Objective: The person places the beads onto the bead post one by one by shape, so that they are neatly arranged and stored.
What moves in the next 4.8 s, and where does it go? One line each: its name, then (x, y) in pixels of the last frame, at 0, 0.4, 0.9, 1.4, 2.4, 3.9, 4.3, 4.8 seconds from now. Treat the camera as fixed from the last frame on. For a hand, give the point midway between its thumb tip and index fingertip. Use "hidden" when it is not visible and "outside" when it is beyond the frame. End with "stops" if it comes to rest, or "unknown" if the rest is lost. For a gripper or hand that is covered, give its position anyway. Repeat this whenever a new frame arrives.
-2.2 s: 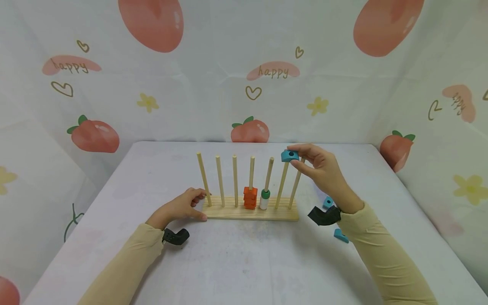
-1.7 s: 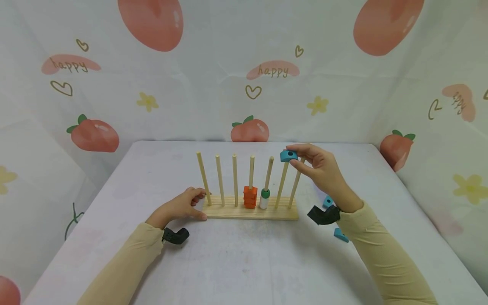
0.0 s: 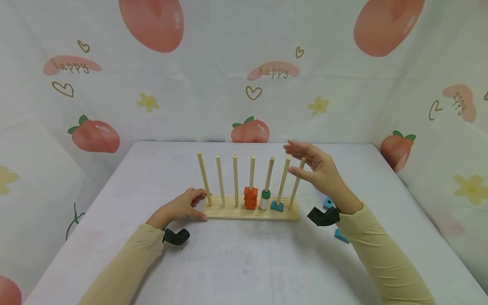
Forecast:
blue arch-shaped bead: (341, 236) (341, 236) (341, 236) (341, 236) (341, 236) (342, 235) (338, 228) (329, 215)
right hand: (287, 156) (288, 157) (310, 161) (331, 183) (341, 228) (341, 236) (336, 229) (328, 217)

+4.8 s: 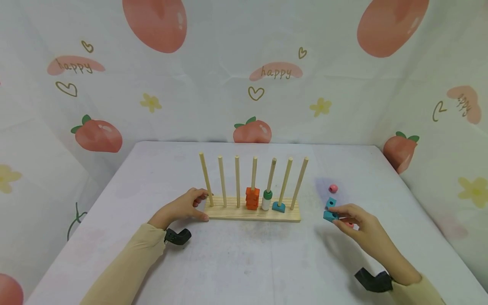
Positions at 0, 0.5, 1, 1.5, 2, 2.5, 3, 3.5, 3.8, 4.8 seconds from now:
blue arch-shaped bead: (331, 216) (323, 201) (315, 186) (308, 165) (297, 153) (291, 156) (290, 159) (289, 160) (289, 160) (279, 204)
right hand: (330, 218) (324, 205) (316, 191) (311, 169) (300, 156) (292, 158) (290, 160) (289, 160) (289, 161) (302, 161)

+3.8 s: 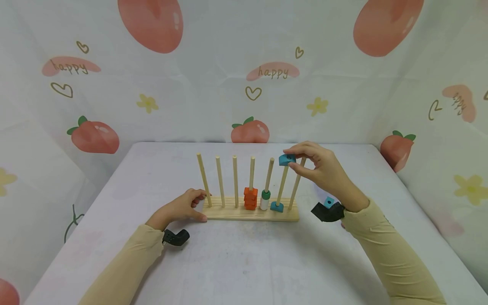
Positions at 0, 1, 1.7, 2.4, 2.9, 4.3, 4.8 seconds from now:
blue arch-shaped bead: (287, 160) (277, 204) stops
right hand: (286, 161) (300, 161) (335, 170) (334, 191) (328, 200) (325, 200) (321, 200)

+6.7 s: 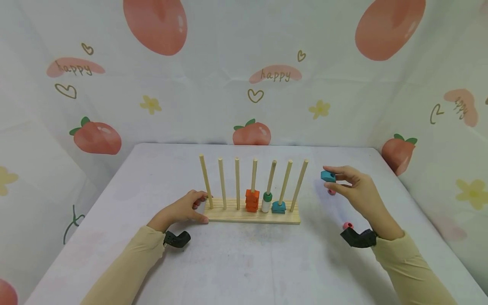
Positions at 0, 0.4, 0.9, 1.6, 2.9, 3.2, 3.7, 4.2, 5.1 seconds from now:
blue arch-shaped bead: (328, 176) (331, 164) (325, 156) (306, 148) (291, 159) (290, 160) (290, 161) (280, 202) (280, 202)
right hand: (324, 176) (328, 165) (321, 158) (302, 150) (287, 161) (287, 161) (286, 163) (284, 160) (307, 173)

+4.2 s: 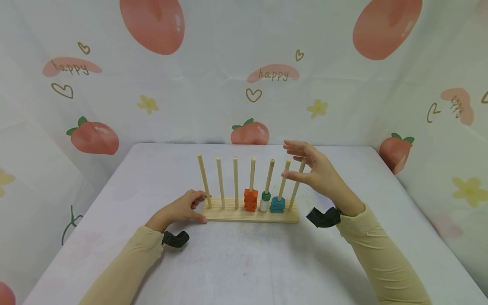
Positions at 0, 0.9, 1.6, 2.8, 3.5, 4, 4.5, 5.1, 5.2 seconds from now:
pink round bead: (346, 226) (346, 226) (346, 226) (343, 229) (341, 212) (333, 201) (323, 187) (319, 167) (318, 163)
right hand: (282, 159) (305, 172) (333, 197) (337, 228) (335, 213) (329, 203) (319, 188) (315, 168) (315, 165)

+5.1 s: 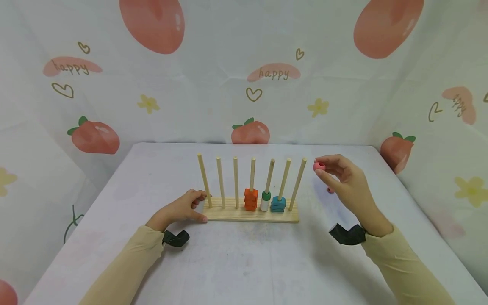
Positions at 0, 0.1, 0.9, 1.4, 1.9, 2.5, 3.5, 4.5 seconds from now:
pink round bead: (319, 167) (319, 163) (308, 153) (305, 156) (307, 156) (305, 159) (291, 208) (291, 208)
right hand: (316, 167) (316, 164) (305, 155) (303, 156) (304, 157) (302, 159) (311, 157) (332, 169)

